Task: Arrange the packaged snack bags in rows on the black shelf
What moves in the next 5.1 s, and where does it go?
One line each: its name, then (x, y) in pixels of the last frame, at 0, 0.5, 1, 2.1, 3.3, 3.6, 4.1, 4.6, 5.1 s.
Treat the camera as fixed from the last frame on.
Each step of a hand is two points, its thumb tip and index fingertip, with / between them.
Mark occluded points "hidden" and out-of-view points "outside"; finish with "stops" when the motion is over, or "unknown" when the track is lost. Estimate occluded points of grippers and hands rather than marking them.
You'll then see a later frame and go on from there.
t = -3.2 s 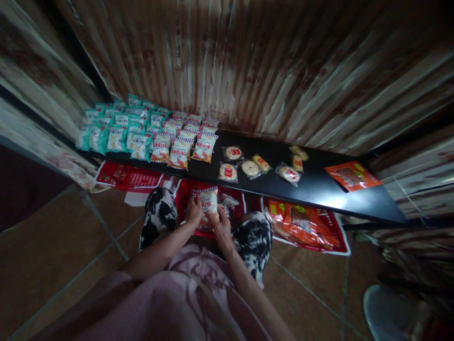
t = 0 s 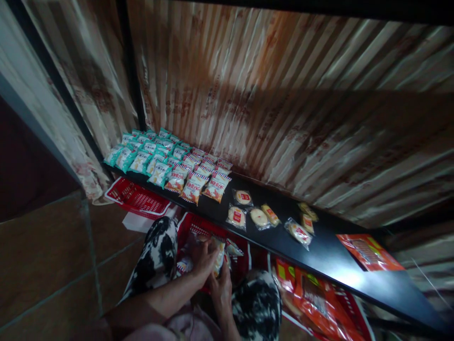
white and orange snack bag with striped edges: (218, 256) (220, 249) (216, 236) (216, 211) (216, 194) (215, 192) stops
right hand: (212, 266)/(219, 256) (219, 259)/(221, 249) unknown

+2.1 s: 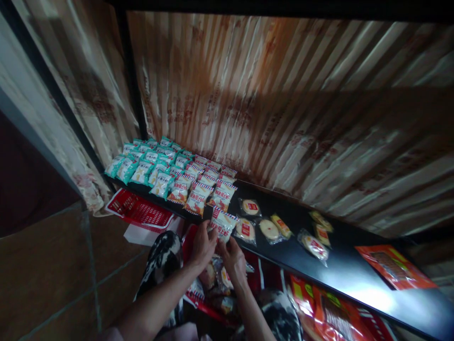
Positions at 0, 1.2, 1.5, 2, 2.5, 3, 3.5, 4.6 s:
white and orange snack bag with striped edges: (223, 225) (222, 206) (220, 203) stops
left hand: (215, 230)/(212, 222) (213, 225)/(215, 211) (211, 224)/(215, 212) (208, 214)/(207, 201) (207, 209)/(206, 195) (211, 211)/(207, 196) stops
right hand: (222, 240)/(221, 240) (224, 216)/(223, 217) (223, 215)/(223, 214) (222, 214)/(225, 209) (221, 215)/(223, 210) (222, 207)/(232, 201) (221, 203)/(226, 197) (219, 207)/(234, 203)

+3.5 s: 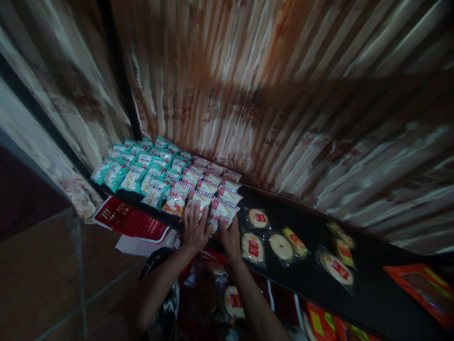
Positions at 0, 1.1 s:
right hand: (223, 218)/(229, 209) (221, 222)/(238, 215)

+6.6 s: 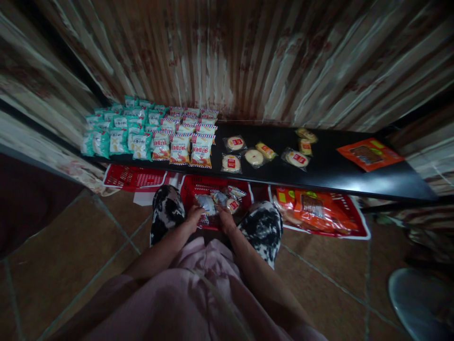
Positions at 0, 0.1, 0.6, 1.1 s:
left hand: (206, 209)/(204, 209) (207, 211)/(204, 209) (205, 201)/(205, 204) (205, 193)/(205, 197)

